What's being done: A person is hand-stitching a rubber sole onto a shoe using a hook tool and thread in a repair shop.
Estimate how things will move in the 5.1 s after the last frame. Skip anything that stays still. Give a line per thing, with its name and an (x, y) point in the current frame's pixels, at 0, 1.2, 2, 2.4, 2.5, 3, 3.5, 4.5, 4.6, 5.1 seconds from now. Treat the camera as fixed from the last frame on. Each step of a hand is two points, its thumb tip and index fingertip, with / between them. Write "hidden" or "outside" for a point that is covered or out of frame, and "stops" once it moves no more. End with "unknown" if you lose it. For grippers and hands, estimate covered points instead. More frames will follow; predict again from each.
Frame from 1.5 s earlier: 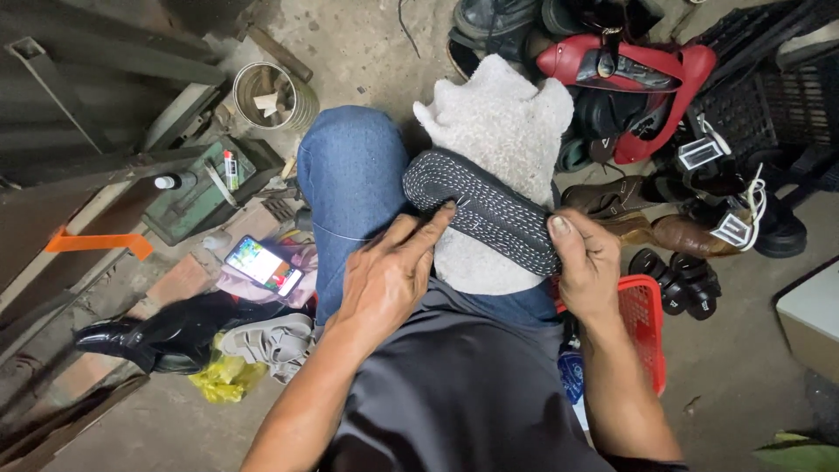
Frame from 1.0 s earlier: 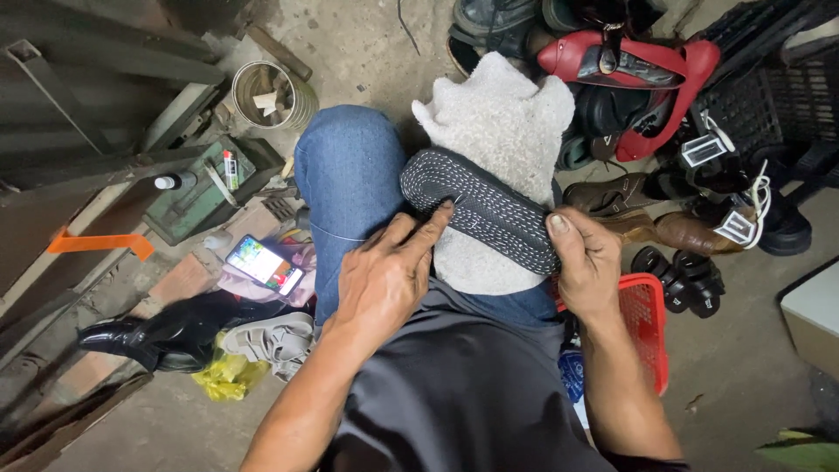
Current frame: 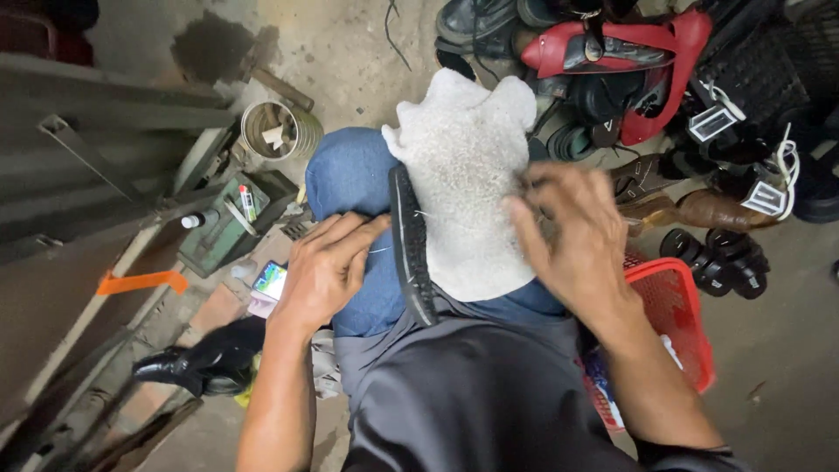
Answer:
black sandal with white-patterned sole: (412, 244) (420, 246) (405, 253) (392, 259) (406, 256) (458, 232) (408, 253) (442, 244) (448, 243) (481, 217)
stitching hook tool: hidden hidden (342, 266) (375, 246) (377, 263) (399, 237) (220, 297) (396, 269) (401, 269) (430, 247)
white thread: (380, 250) (431, 219) (370, 235) (385, 223) (395, 242) (414, 225) (356, 249) (412, 252) (420, 248) (351, 253)
left hand: (366, 237)/(398, 227) (402, 224)/(400, 234) (370, 262)/(350, 277) (388, 245)/(387, 236) (389, 255)/(391, 262) (407, 238)/(396, 243) (232, 300)/(238, 314) (417, 256)/(421, 243) (421, 257)/(426, 244) (443, 240)/(451, 226)
right hand: (511, 218)/(512, 208) (441, 228)/(425, 206) (472, 277)/(457, 282) (381, 346)/(398, 244) (398, 320)/(419, 229) (476, 285)/(521, 282) (531, 233)/(538, 241) (537, 311)/(506, 251) (490, 342)/(475, 220) (518, 258)/(519, 233)

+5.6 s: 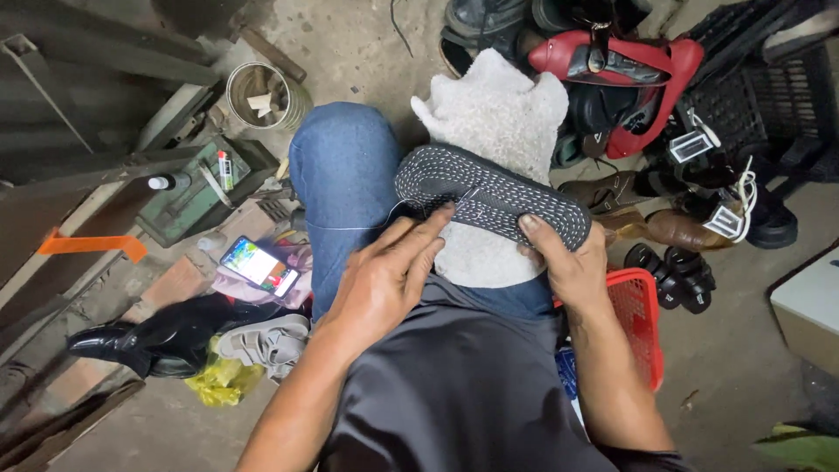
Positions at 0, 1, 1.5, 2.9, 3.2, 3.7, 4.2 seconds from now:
black sandal with white-patterned sole: (492, 198) (478, 216) (448, 227) (441, 219) (456, 201) (454, 249) (434, 311)
white thread: (361, 227) (408, 203) (468, 235) (459, 194) (475, 176) (511, 211) (548, 246)
left hand: (437, 242)/(451, 209) (406, 233)/(434, 224) (391, 225)/(423, 214) (429, 194)/(431, 211) (436, 174)/(434, 200) (422, 244)/(414, 236) (397, 302)/(385, 299)
right hand: (523, 218)/(523, 248) (482, 250)/(493, 230) (438, 297)/(457, 218) (468, 199)/(453, 182) (478, 192)/(470, 146) (484, 227)/(474, 190) (470, 306)/(456, 287)

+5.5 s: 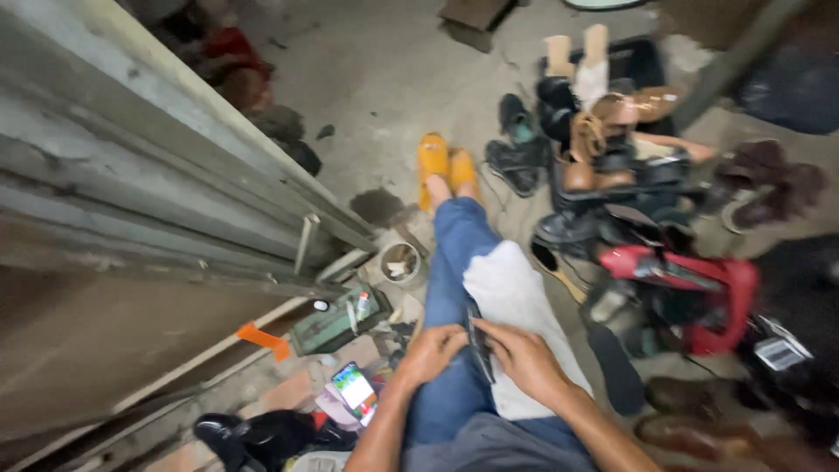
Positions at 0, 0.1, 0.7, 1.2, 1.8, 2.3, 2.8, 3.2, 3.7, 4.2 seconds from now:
black sandal with white-patterned sole: (478, 346) (485, 338) (495, 343) (500, 337) (523, 325) (524, 324) (523, 323) (521, 326) (521, 327) (510, 348)
stitching hook tool: hidden hidden (433, 338) (472, 337) (458, 337) (480, 335) (482, 360) (475, 337) (491, 331) (440, 356)
white thread: hidden hidden (465, 336) (476, 330) (489, 324) (496, 332) (494, 331) (490, 326) (502, 333) (473, 336)
left hand: (468, 333)/(466, 345) (473, 330)/(466, 343) (454, 331)/(437, 335) (483, 333)/(484, 336) (466, 339)/(465, 338) (491, 330)/(492, 330) (489, 341)/(491, 349) (488, 334)/(481, 342) (487, 331)/(495, 324) (442, 363)/(446, 369)
right hand: (493, 340)/(474, 318) (497, 337)/(478, 315) (513, 349)/(511, 354) (488, 358)/(499, 315) (537, 335)/(548, 352) (530, 332)/(540, 349) (530, 329)/(532, 340) (526, 335)/(532, 341) (522, 331)/(532, 342) (522, 382)/(520, 356)

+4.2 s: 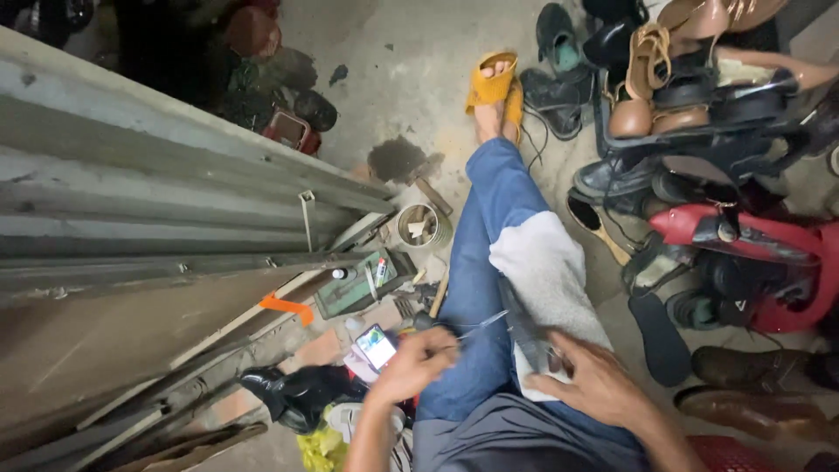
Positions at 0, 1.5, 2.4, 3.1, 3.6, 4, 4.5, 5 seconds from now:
black sandal with white-patterned sole: (527, 334) (522, 331) (548, 336) (556, 337) (539, 337) (524, 331) (501, 335) (501, 338)
stitching hook tool: (448, 344) (494, 330) (512, 352) (516, 346) (506, 336) hidden hidden hidden
white thread: (485, 323) hidden (525, 341) (532, 338) (463, 318) (519, 335) (514, 311) (610, 343)
left hand: (450, 352)/(454, 358) (496, 334)/(508, 324) (487, 379)/(508, 347) (492, 366)/(515, 343) (484, 354)/(506, 343) (489, 332)/(512, 332) (477, 327)/(490, 329) (483, 330)/(490, 332)
right hand: (537, 375)/(539, 342) (517, 366)/(534, 356) (581, 365)/(577, 399) (591, 367)/(586, 395) (541, 352)/(553, 357) (514, 354)/(529, 338) (536, 323)/(533, 307) (522, 335)/(512, 330)

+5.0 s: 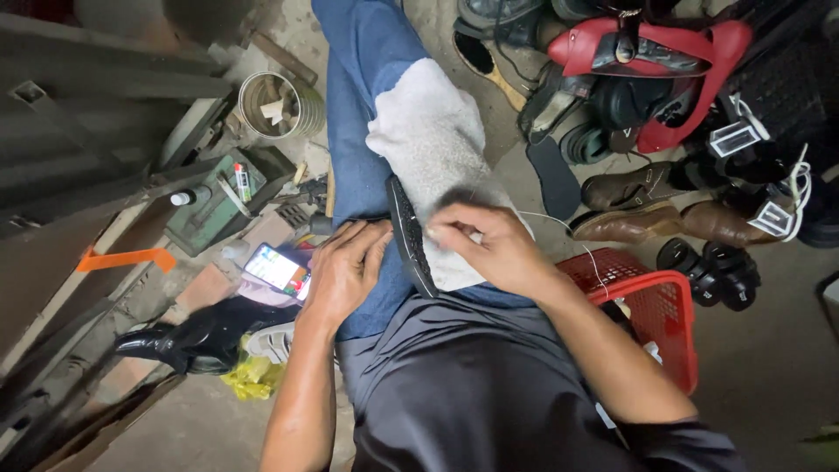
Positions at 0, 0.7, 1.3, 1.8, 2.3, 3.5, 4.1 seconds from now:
black sandal with white-patterned sole: (410, 236) (397, 246) (392, 243) (436, 220) (437, 224) (416, 239) (435, 226)
stitching hook tool: hidden (343, 252) (355, 254) (389, 238) (401, 253) (380, 247) hidden
white thread: (531, 215) (422, 232) (372, 223) (407, 220) (409, 231) (388, 235) (363, 241)
left hand: (387, 233)/(396, 232) (374, 257)/(338, 271) (378, 245)/(373, 238) (405, 235)/(402, 220) (413, 250)/(404, 268) (391, 250)/(385, 227) (420, 241)/(422, 239)
right hand: (434, 230)/(421, 226) (431, 237)/(418, 197) (400, 303)/(401, 236) (445, 239)/(437, 217) (449, 239)/(455, 246) (471, 261)/(453, 226) (450, 268)/(450, 228)

